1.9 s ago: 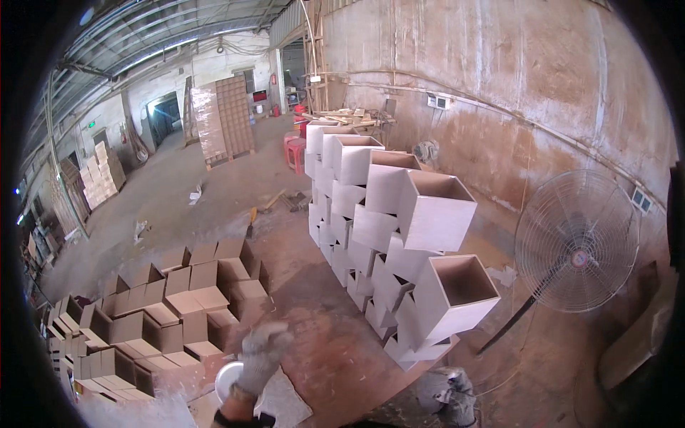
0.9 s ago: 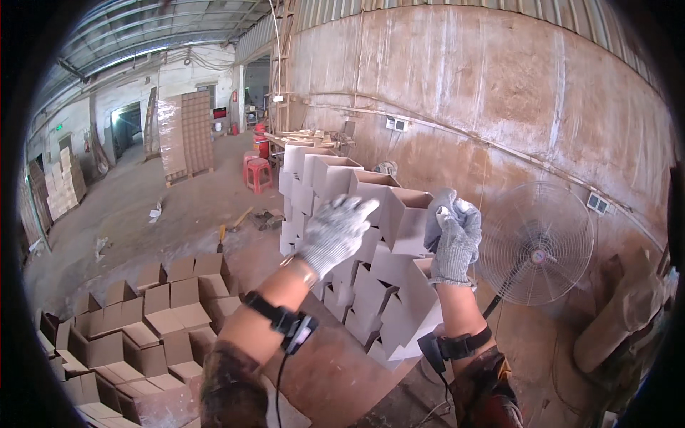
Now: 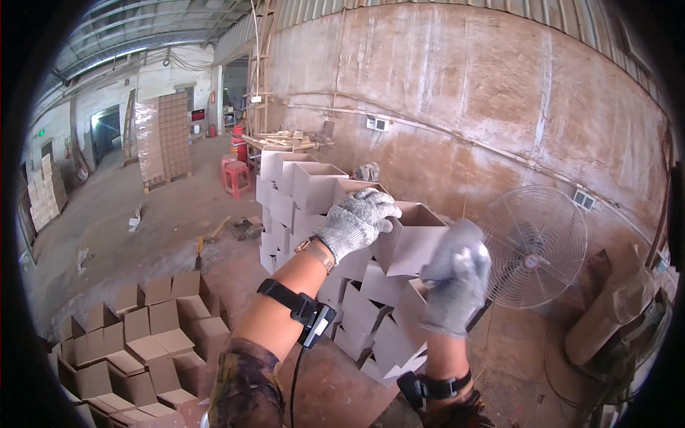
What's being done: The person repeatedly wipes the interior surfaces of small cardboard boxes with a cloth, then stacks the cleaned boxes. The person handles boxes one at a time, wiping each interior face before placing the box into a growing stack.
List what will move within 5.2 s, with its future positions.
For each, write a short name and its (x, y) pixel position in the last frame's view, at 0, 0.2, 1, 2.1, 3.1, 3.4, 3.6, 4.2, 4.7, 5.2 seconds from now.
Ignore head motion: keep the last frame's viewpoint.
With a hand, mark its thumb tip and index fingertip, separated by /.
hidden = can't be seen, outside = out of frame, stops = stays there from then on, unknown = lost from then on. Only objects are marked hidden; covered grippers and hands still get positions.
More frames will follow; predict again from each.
small grey wiping cloth: (452, 248) (465, 300) (391, 396) (296, 410) outside outside outside outside (329, 427) outside
left hand: (387, 224)/(393, 213) (388, 227)/(394, 218) (289, 401)/(287, 382) outside outside outside outside outside outside outside
right hand: (456, 254)/(465, 243) (488, 299)/(485, 282) (410, 393)/(391, 386) (300, 396)/(278, 396) outside outside outside (316, 426)/(308, 420) (337, 421)/(325, 417) outside

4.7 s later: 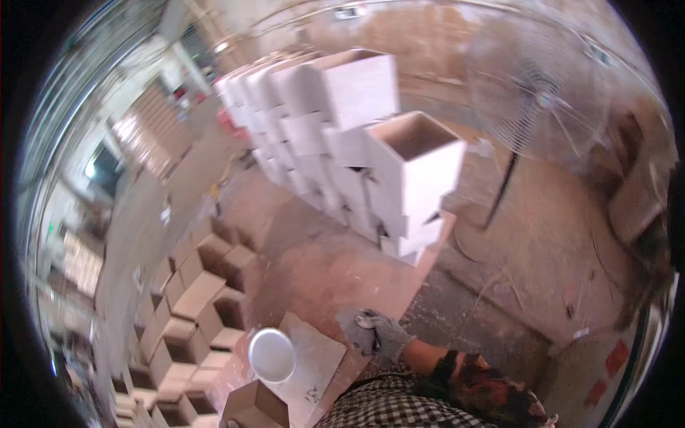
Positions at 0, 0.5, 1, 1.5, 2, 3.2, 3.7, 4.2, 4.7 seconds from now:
brown cardboard box: (255, 408) (250, 424) outside outside outside outside outside outside (256, 426)
small grey wiping cloth: (353, 327) (345, 343) (326, 374) (333, 380) (331, 384) (260, 396) (276, 412) (273, 408) (284, 415)
left hand: (227, 423)/(236, 424) outside outside outside (289, 425)/(284, 426) (297, 422)/(295, 419) (294, 423)/(291, 418) (296, 423)/(293, 418) (307, 418)/(302, 412)
right hand: (357, 318)/(350, 315) (342, 337)/(338, 335) (324, 368)/(321, 366) (329, 375)/(327, 370) (328, 380)/(326, 371) (265, 399)/(263, 398) (275, 410)/(273, 409) (276, 410)/(272, 408) (288, 416)/(282, 413)

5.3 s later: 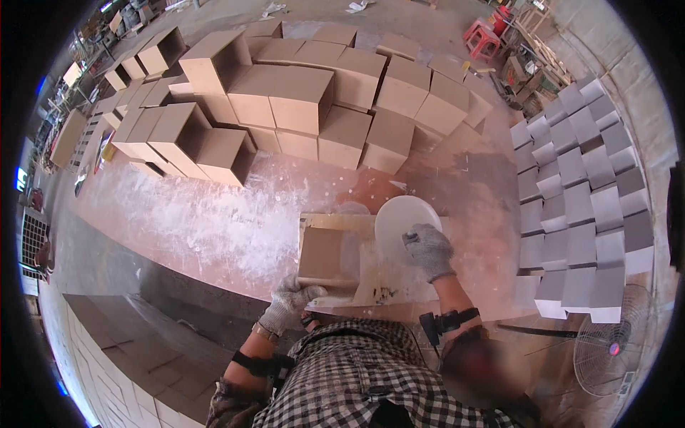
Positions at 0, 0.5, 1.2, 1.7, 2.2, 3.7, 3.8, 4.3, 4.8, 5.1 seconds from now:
brown cardboard box: (330, 260) (327, 270) (309, 282) (311, 281) (316, 282) stops
small grey wiping cloth: (409, 239) (419, 245) (369, 285) (324, 265) (344, 263) (343, 280) (347, 282) (338, 282) (342, 285) (344, 287)
left hand: (323, 292)/(324, 285) (303, 278)/(312, 269) (274, 287)/(293, 274) (286, 280)/(296, 270) stops
right hand: (408, 236)/(416, 235) (415, 247)/(423, 241) (365, 290)/(372, 281) (339, 267)/(339, 262) (347, 264)/(351, 260) (352, 288)/(351, 282) (355, 292)/(355, 286) (354, 279)/(349, 273) (350, 294)/(350, 286) (355, 295)/(351, 290)

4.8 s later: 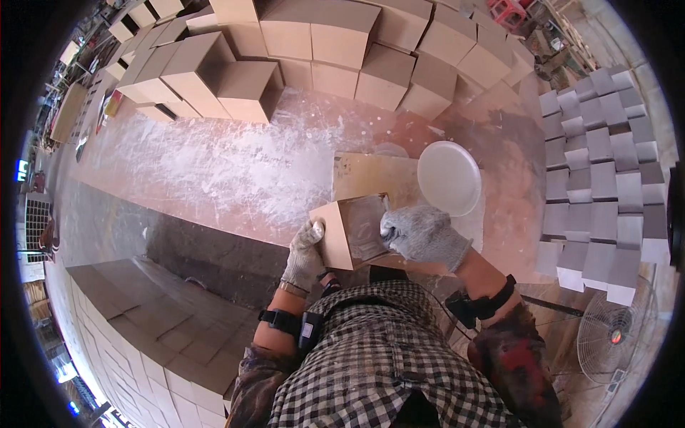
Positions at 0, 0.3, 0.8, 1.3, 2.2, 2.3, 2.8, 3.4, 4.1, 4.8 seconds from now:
small grey wiping cloth: (383, 230) (383, 233) (413, 219) (356, 246) (361, 225) (367, 221) (353, 230) (364, 217) (360, 181) (367, 227)
left hand: (318, 224)/(329, 213) (322, 222)/(332, 213) (322, 222)/(334, 212) (320, 222)/(333, 214) (320, 221)/(335, 213) (318, 221)/(333, 212) (322, 220)/(333, 212) (319, 220)/(333, 209) (334, 210)/(337, 195) (326, 216)/(332, 204)
right hand: (391, 240)/(392, 231) (395, 242)/(390, 237) (413, 220)/(413, 211) (359, 254)/(361, 245) (366, 239)/(361, 227) (377, 227)/(369, 214) (366, 247)/(350, 230) (373, 219)/(376, 209) (361, 188)/(365, 180) (364, 235)/(375, 216)

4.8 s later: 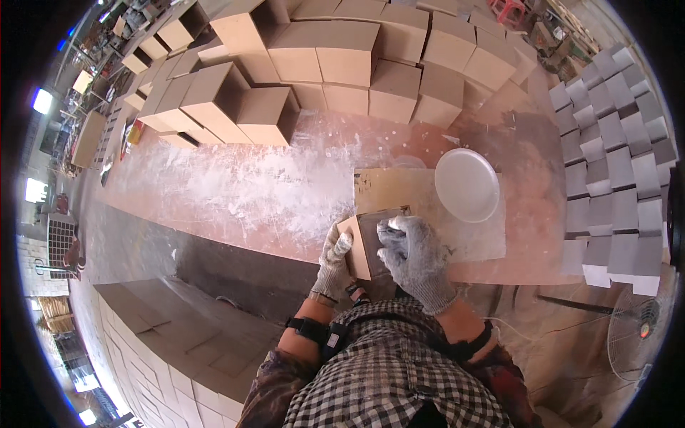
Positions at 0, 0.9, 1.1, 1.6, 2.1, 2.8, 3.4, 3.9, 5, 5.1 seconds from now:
brown cardboard box: (367, 244) (373, 245) (371, 245) (372, 246) (380, 247) (388, 245) (376, 241) (381, 236) (359, 233) (364, 234)
small grey wiping cloth: (387, 239) (397, 214) (399, 228) (391, 228) (420, 223) (420, 219) (437, 235) (414, 214) (372, 246) (372, 263)
left hand: (348, 231)/(354, 219) (348, 232)/(353, 217) (347, 233)/(351, 218) (345, 234)/(351, 219) (352, 238)/(350, 222) (375, 243)/(356, 221) (348, 231)/(341, 218) (352, 225)/(346, 213) (341, 220)/(342, 208) (339, 220)/(342, 207)
right hand: (385, 247)/(394, 228) (400, 212)/(404, 210) (400, 231)/(406, 227) (390, 230)/(398, 225) (418, 223)/(428, 215) (426, 217)/(427, 213) (431, 235)/(439, 224) (415, 208)/(415, 206) (379, 253)/(374, 248) (383, 271)/(374, 265)

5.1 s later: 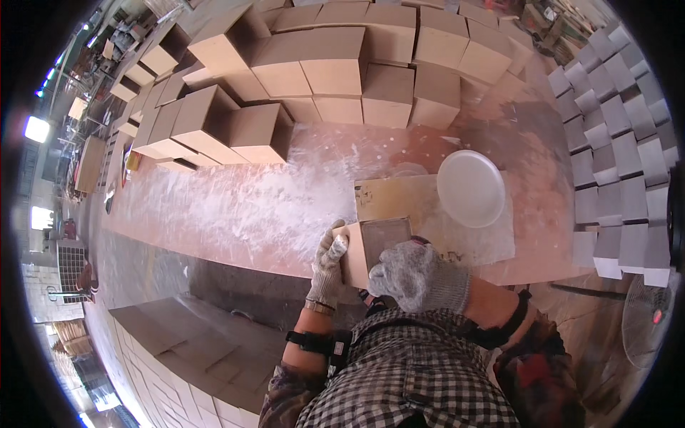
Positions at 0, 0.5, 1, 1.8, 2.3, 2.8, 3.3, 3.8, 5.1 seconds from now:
brown cardboard box: (369, 248) (377, 247) (373, 245) (373, 245) (375, 242) (380, 242) (384, 247) (388, 245) (381, 247)
small grey wiping cloth: (378, 280) hidden hidden hidden (409, 245) (421, 275) (422, 277) (405, 212) (387, 219)
left hand: (343, 237)/(345, 222) (345, 230)/(349, 215) (341, 225)/(351, 213) (347, 220)/(351, 210) (343, 221)/(350, 210) (343, 225)/(347, 213) (348, 230)/(349, 217) (352, 228)/(351, 215) (356, 225)/(355, 213)
right hand: (389, 288)/(380, 283) (420, 288)/(417, 285) (417, 278)/(411, 274) (429, 276)/(429, 264) (417, 255)/(412, 249) (423, 269)/(429, 266) (420, 271)/(425, 267) (398, 210)/(406, 201) (386, 227)/(387, 221)

